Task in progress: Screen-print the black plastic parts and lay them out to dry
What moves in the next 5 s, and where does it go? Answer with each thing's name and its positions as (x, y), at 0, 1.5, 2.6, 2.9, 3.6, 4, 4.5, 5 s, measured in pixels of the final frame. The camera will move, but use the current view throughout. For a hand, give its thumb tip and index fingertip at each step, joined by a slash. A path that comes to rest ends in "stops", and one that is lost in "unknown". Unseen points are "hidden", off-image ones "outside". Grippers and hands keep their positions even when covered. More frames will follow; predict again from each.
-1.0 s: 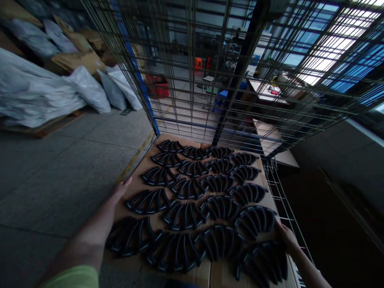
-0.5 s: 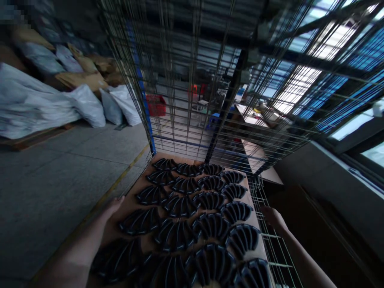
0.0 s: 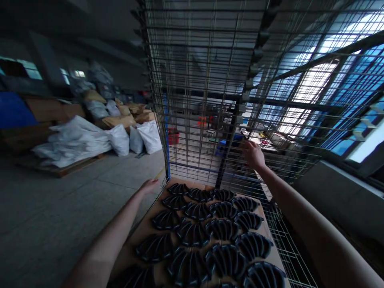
wire rack shelf: (240, 96) (228, 260) (219, 246) (219, 246) (219, 249) (216, 243) stops
left hand: (163, 178)/(161, 182) outside outside outside (140, 262)/(139, 258) (134, 243)/(134, 241) (143, 238)/(143, 232) outside
right hand: (243, 149)/(242, 142) outside outside outside outside outside outside outside

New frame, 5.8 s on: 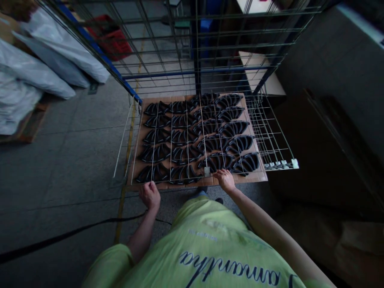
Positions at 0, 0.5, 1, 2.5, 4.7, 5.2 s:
wire rack shelf: (203, 134) (203, 136) (202, 137) (241, 133) hidden hidden
taped flat cardboard sheet: hidden (346, 170) (346, 170) (360, 161) hidden outside
left hand: (152, 182)/(152, 182) (212, 166)/(212, 161) (216, 167)/(217, 160) (259, 156)/(250, 152) (312, 272)/(300, 255) outside
right hand: (216, 177)/(213, 177) (215, 177)/(214, 177) (215, 176)/(213, 177) (345, 167)/(350, 164) unknown

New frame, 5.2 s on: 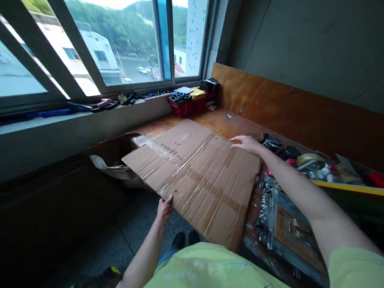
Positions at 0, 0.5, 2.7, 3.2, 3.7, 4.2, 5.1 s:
taped flat cardboard sheet: (195, 174) (195, 162) (270, 188) stops
pile of black plastic parts: hidden outside outside outside outside (351, 262) (371, 272)
right hand: (232, 146)/(229, 141) (222, 223)/(220, 211) outside outside outside outside (368, 228)/(358, 227)

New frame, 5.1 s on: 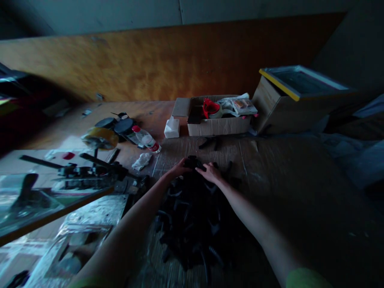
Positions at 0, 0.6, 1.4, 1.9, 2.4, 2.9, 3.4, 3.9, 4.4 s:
pile of black plastic parts: (195, 214) (195, 225) (194, 217) (192, 211) (183, 207) (175, 218) (167, 221) stops
curved black plastic part: hidden hidden hidden hidden hidden hidden hidden (56, 256) (74, 248)
right hand: (195, 168)/(201, 168) (206, 150)/(204, 143) (220, 187)/(217, 181) (234, 218)/(237, 208) (203, 220)/(207, 208) (173, 241)/(170, 233) (132, 246)/(132, 245) (50, 273)/(76, 249) (80, 247)/(90, 247)

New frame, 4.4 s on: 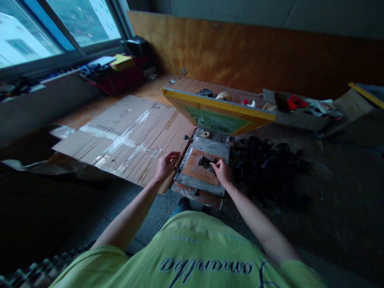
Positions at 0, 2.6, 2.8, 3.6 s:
yellow-edged printing screen: (216, 115) (205, 163) (207, 156) (224, 113)
right hand: (211, 163)/(215, 165) (208, 167)/(204, 168) (208, 162)/(205, 162) (217, 158)/(221, 160)

